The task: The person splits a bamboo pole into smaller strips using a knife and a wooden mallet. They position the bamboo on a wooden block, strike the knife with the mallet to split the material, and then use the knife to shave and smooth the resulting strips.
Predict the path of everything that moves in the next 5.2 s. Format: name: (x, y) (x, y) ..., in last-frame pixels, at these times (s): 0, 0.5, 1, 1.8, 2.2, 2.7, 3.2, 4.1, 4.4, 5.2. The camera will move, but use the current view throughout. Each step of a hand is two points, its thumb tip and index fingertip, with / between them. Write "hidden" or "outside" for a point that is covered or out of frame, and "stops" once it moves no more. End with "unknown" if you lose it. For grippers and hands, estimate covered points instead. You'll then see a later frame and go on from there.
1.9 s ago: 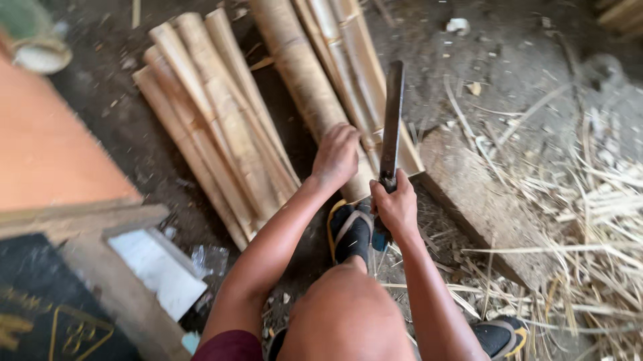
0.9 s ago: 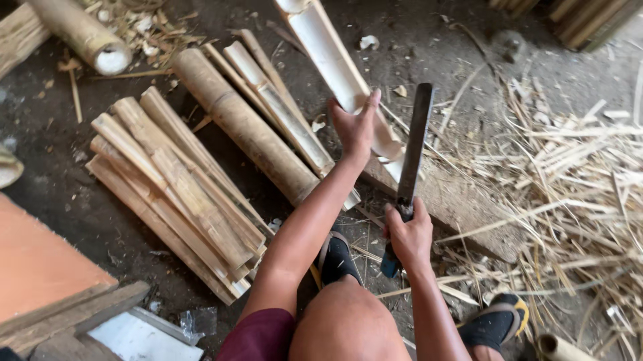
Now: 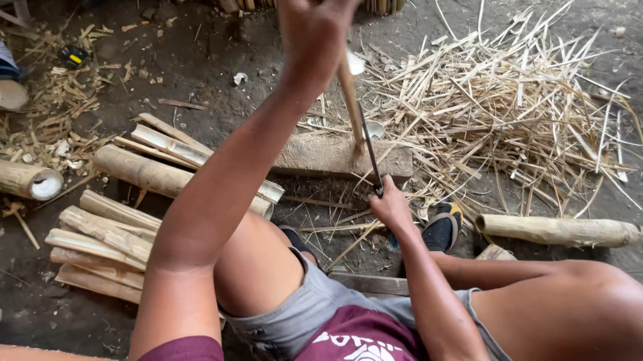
long dark-bladed knife: (370, 152) (365, 144) (371, 149) (344, 123) (363, 138) (359, 139) (364, 148) (330, 121) (334, 113) (369, 153)
split bamboo half with white interior: (345, 75) (320, 90) (318, 72) (312, 116) (306, 100) (296, 95) (295, 108) (306, 134) (307, 121) (289, 113)
left hand: outside/(341, 1) outside outside (272, 73)/(267, 68) (267, 50)/(263, 50) (246, 33)/(247, 32) (247, 63)/(252, 59) (263, 108)/(264, 99) (257, 88)/(256, 80) (217, 67)/(229, 57)
right hand: (371, 194)/(381, 182) (372, 179)/(378, 173) (376, 186)/(384, 174) (359, 189)/(364, 180) (371, 183)/(376, 171) (367, 181)/(375, 170) (373, 190)/(379, 179) (351, 180)/(356, 173) (355, 176)/(362, 167) (377, 187)/(384, 175)

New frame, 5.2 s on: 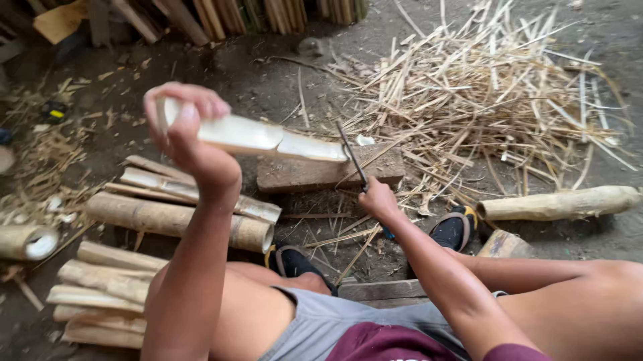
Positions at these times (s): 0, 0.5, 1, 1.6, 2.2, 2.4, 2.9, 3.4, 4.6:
long dark-bladed knife: (354, 160) (390, 143) (359, 158) (335, 122) (331, 111) (332, 140) (354, 157) (363, 166) (349, 142)
split bamboo half with white interior: (256, 137) (261, 121) (281, 131) (271, 155) (288, 149) (280, 153) (273, 146) (269, 149) (253, 142)
left hand: (179, 104)/(192, 92) (169, 89)/(217, 81) (262, 97)/(271, 104) (265, 121)/(268, 131) (278, 127)/(281, 137) (270, 120)/(276, 132) (254, 116)/(263, 125) (228, 122)/(241, 130) (203, 118)/(221, 123)
right hand: (366, 193)/(371, 180) (383, 191)/(393, 189) (373, 201)/(379, 189) (363, 195)/(368, 189) (352, 188)/(359, 183) (355, 191)/(359, 181) (374, 200)/(372, 186) (372, 198)/(380, 190) (362, 193)/(368, 182)

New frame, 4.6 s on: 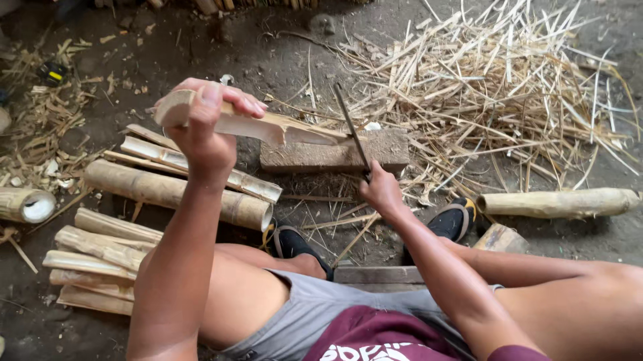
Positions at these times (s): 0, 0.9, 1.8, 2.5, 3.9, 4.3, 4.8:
long dark-bladed knife: (354, 135) (376, 158) (357, 141) (354, 158) (346, 147) (363, 154) (345, 147)
split bamboo half with white interior: (263, 126) (265, 129) (267, 133) (256, 130) (248, 121) (250, 123) (284, 119)
left hand: (215, 97)/(232, 105) (218, 90)/(238, 102) (215, 92)/(238, 107) (187, 84)/(214, 101) (177, 71)/(197, 87) (173, 69)/(197, 89) (274, 115)/(247, 90)
right hand: (363, 187)/(370, 177) (383, 192)/(389, 182) (365, 184)/(368, 175) (355, 187)/(358, 171) (348, 184)/(356, 175) (367, 191)/(373, 185) (366, 202)/(372, 190)

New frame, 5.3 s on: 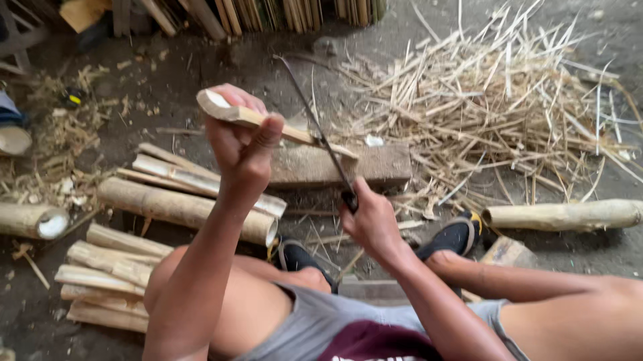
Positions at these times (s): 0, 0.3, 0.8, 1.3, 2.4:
long dark-bladed knife: (323, 136) (329, 152) (333, 136) (323, 145) (318, 133)
split bamboo half with white interior: (286, 130) (281, 133) (272, 128) (258, 125) (259, 130)
left hand: (266, 111)/(239, 98) (259, 111)/(232, 105) (260, 117)/(237, 111) (227, 99)/(208, 98) (225, 103)/(198, 98)
right hand: (341, 198)/(352, 192) (342, 191)/(351, 184) (354, 198)/(359, 192) (354, 193)/(358, 186) (338, 193)/(345, 186)

